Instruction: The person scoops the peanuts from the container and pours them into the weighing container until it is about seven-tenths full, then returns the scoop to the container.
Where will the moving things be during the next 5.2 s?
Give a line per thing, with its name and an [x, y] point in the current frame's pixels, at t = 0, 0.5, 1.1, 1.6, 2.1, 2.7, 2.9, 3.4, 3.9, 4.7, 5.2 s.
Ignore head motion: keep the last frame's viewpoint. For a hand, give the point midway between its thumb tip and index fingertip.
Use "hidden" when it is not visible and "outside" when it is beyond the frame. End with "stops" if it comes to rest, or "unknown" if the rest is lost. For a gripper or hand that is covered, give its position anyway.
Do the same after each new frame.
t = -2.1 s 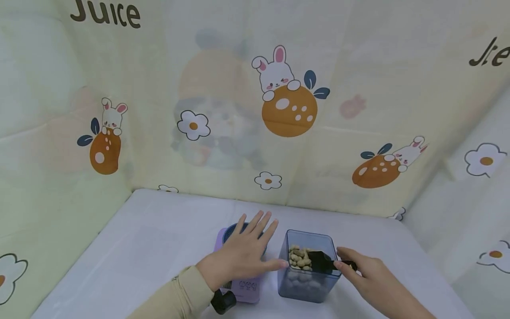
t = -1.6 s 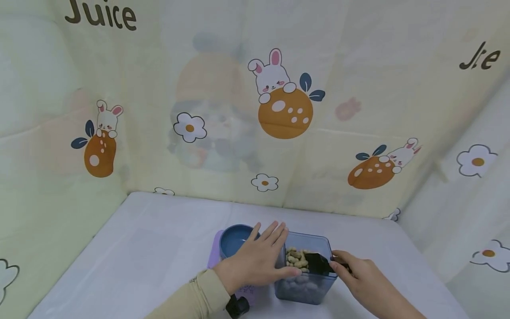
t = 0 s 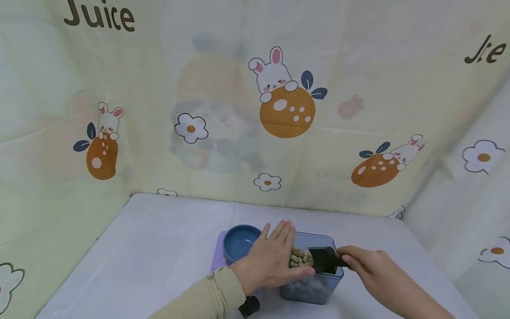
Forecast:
black plastic scoop: [328, 260] [331, 250] [318, 255] [319, 257] [315, 257] [313, 260] [315, 261] [314, 262] [318, 261] [326, 258] [329, 254]
right hand: [343, 253] [346, 244] [328, 245] [329, 246] [327, 246] [324, 250] [328, 248] [325, 251] [333, 249] [348, 247] [357, 245]

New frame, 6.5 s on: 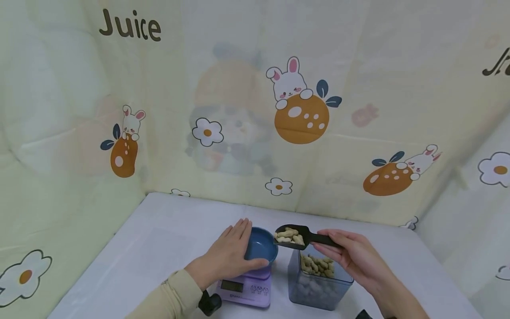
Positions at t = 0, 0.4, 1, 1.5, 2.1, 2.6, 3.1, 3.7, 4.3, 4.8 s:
black plastic scoop: [305, 237] [290, 235] [278, 237] [276, 238] [283, 235] [310, 231] [336, 240] [336, 259] [330, 262] [330, 263]
right hand: [329, 228] [315, 226] [299, 226] [293, 230] [304, 226] [337, 222] [364, 231] [354, 248] [345, 249] [346, 251]

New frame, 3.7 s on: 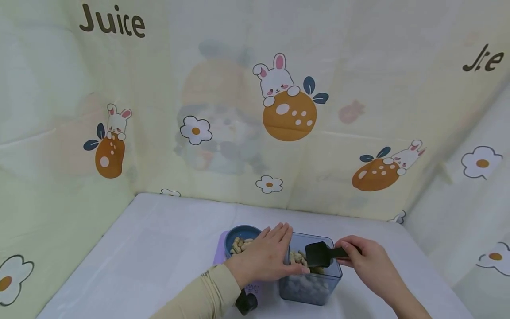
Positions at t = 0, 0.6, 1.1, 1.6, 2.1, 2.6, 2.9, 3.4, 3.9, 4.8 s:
black plastic scoop: [325, 254] [319, 257] [319, 259] [318, 261] [315, 261] [315, 261] [311, 258] [318, 261] stops
right hand: [342, 243] [334, 245] [335, 247] [335, 250] [333, 250] [332, 249] [326, 247] [334, 249] stops

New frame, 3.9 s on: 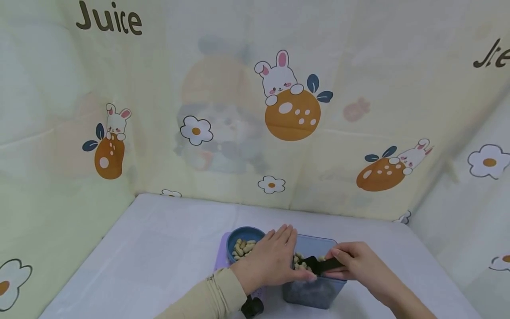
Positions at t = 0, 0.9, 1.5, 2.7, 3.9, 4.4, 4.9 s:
black plastic scoop: [320, 265] [320, 263] [325, 260] [334, 252] [303, 240] [287, 236] [277, 238]
right hand: [334, 253] [335, 251] [345, 247] [362, 242] [329, 227] [309, 223] [298, 225]

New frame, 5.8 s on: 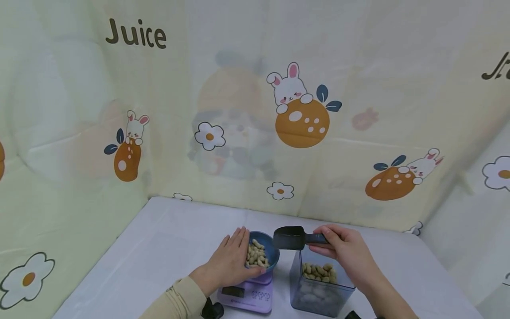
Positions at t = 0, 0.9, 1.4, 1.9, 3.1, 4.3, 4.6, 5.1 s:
black plastic scoop: [297, 238] [340, 258] [333, 264] [328, 264] [326, 269] [329, 268] [333, 267] [339, 263]
left hand: [265, 244] [302, 247] [315, 254] [319, 253] unknown
right hand: [323, 227] [363, 245] [349, 251] [343, 252] [344, 254] [349, 254] [354, 252] [363, 250]

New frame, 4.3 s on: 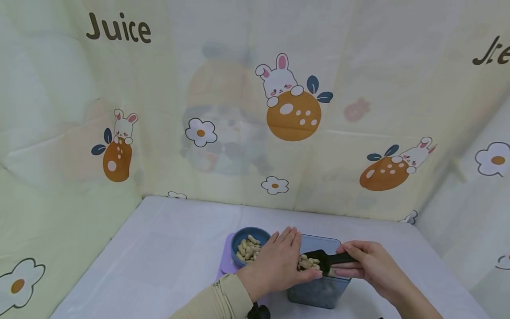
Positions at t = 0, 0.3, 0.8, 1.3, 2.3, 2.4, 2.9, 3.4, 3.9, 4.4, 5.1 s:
black plastic scoop: [324, 261] [328, 260] [333, 255] [334, 250] [302, 246] [301, 247] [293, 246] [287, 244] [280, 242] [285, 241] [299, 233]
right hand: [344, 246] [349, 245] [357, 242] [359, 236] [325, 231] [324, 231] [317, 230] [309, 230] [302, 228] [304, 228] [325, 221]

